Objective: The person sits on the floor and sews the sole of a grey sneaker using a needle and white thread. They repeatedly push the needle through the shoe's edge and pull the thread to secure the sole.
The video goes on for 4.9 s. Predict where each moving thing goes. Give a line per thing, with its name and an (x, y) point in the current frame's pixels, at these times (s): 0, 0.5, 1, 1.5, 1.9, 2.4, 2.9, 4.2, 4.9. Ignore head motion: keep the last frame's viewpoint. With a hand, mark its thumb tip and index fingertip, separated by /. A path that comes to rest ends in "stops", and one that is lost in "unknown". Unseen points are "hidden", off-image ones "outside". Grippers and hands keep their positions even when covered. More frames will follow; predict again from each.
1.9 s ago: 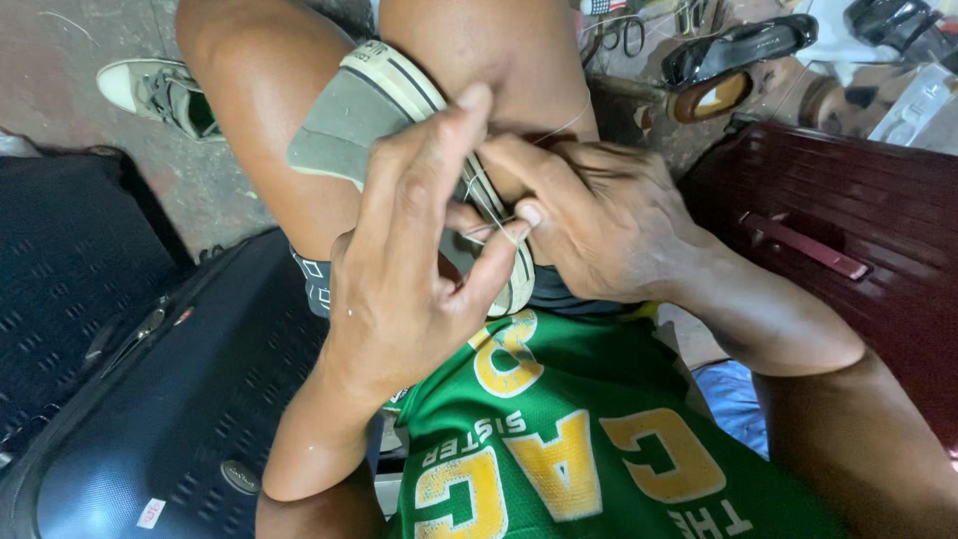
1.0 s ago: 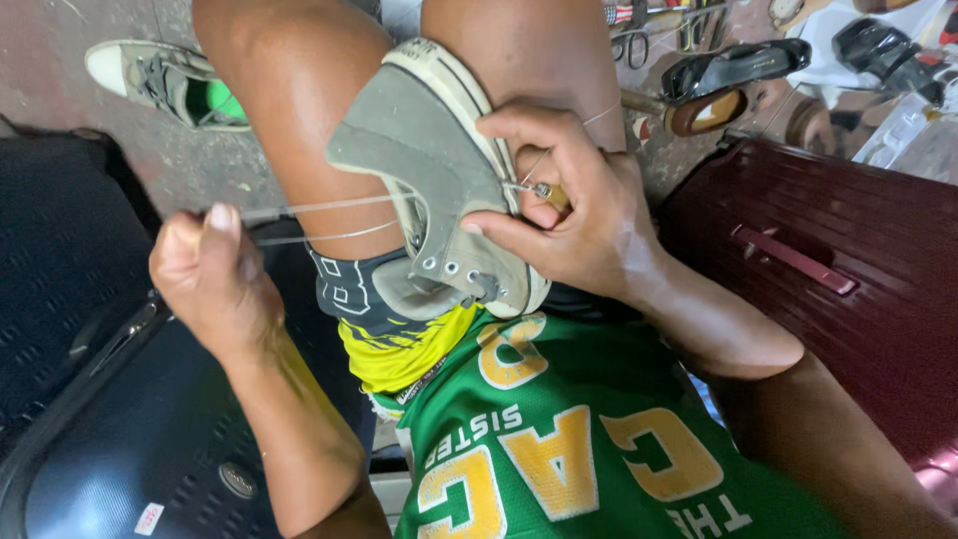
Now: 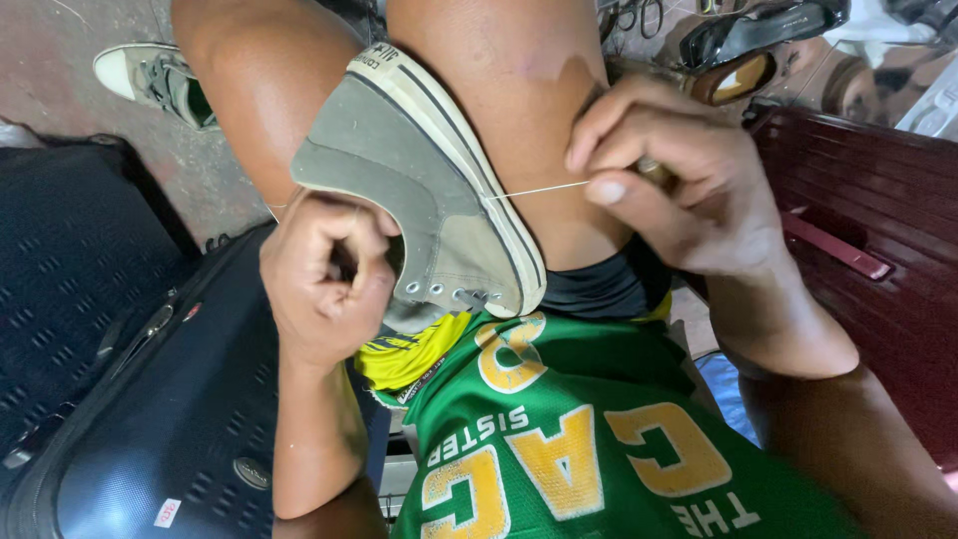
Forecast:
grey canvas sneaker: (431, 183) (428, 188) (422, 183) (436, 188) (435, 188) (434, 185) (423, 181) (451, 181) (438, 186)
wooden-handled sewing awl: (647, 165) (581, 118) (632, 69) (587, 202) (546, 201) (536, 197) hidden (581, 145) (582, 153)
white thread: (536, 190) (494, 192) (515, 172) (522, 171) (563, 141) (563, 141) (261, 181) (323, 230) (338, 264)
left hand: (381, 234)/(364, 246) (392, 224)/(383, 231) (389, 221)/(377, 216) (374, 235)/(353, 207) (430, 210)/(417, 178) (439, 208)/(430, 187) (430, 197)/(408, 209) (309, 230)/(299, 231) (283, 246)/(315, 250)
right hand: (578, 186)/(594, 195) (561, 146)/(568, 182) (627, 84)/(600, 124) (575, 189)/(551, 164) (540, 200)/(505, 170) (543, 208)/(502, 170) (539, 231)/(481, 171) (547, 154)/(546, 136) (532, 163)/(531, 146)

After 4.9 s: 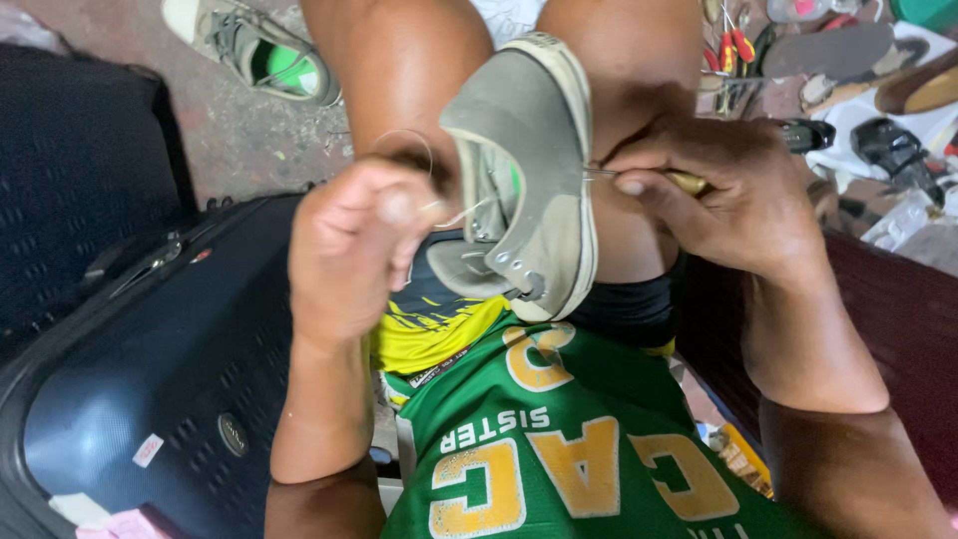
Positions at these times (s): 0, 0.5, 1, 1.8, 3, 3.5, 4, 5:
grey canvas sneaker: (527, 180) (526, 178) (519, 181) (530, 175) (591, 162) (579, 163) (572, 153) (536, 172)
wooden-handled sewing awl: (668, 178) (605, 180) (600, 186) (642, 164) (723, 238) hidden hidden (633, 191)
white thread: (458, 213) (582, 177) (574, 181) (605, 170) (661, 227) (627, 165) (641, 205) (436, 187)
left hand: (408, 186)/(428, 199) (497, 186)/(494, 186) (484, 203)/(475, 216) (497, 192)/(499, 188) (601, 225)/(602, 136) (635, 251)/(643, 129) (638, 243)/(628, 114) (358, 175)/(316, 238)
right hand: (620, 178)/(622, 164) (599, 196)/(608, 177) (600, 196)/(609, 177) (632, 180)/(696, 177) (662, 248)/(669, 238) (667, 137)/(663, 136) unknown

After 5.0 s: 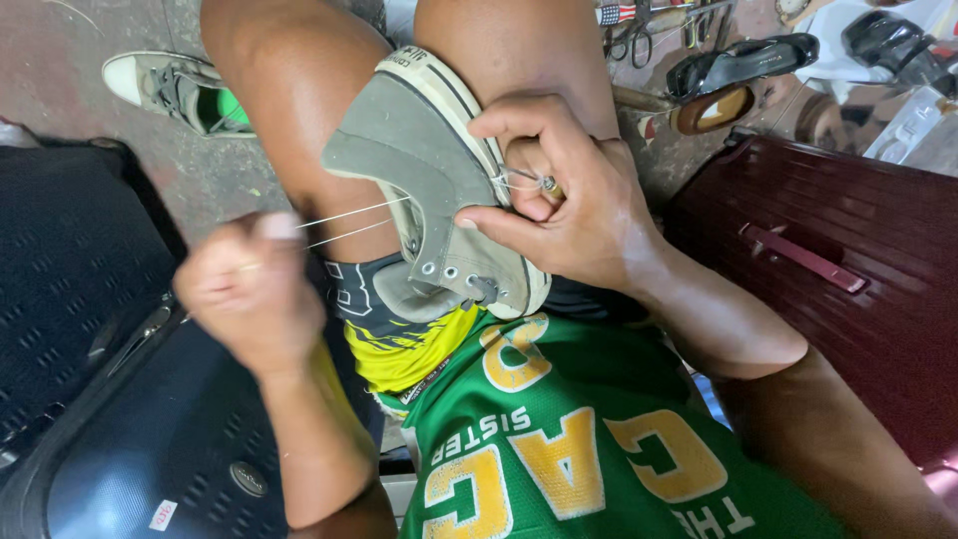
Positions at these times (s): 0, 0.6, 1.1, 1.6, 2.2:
wooden-handled sewing awl: (548, 184) (581, 203) (559, 185) hidden hidden
white thread: (353, 220) (510, 189) (520, 188) (308, 139) (296, 140)
left hand: (282, 222)/(259, 288) (418, 216)/(402, 205) (380, 210)/(358, 254) (422, 212)/(418, 192) (412, 210)/(367, 247)
right hand: (468, 219)/(486, 126) (531, 263)/(539, 102) (532, 218)/(548, 188) (485, 156)/(500, 178) (514, 130)/(527, 170)

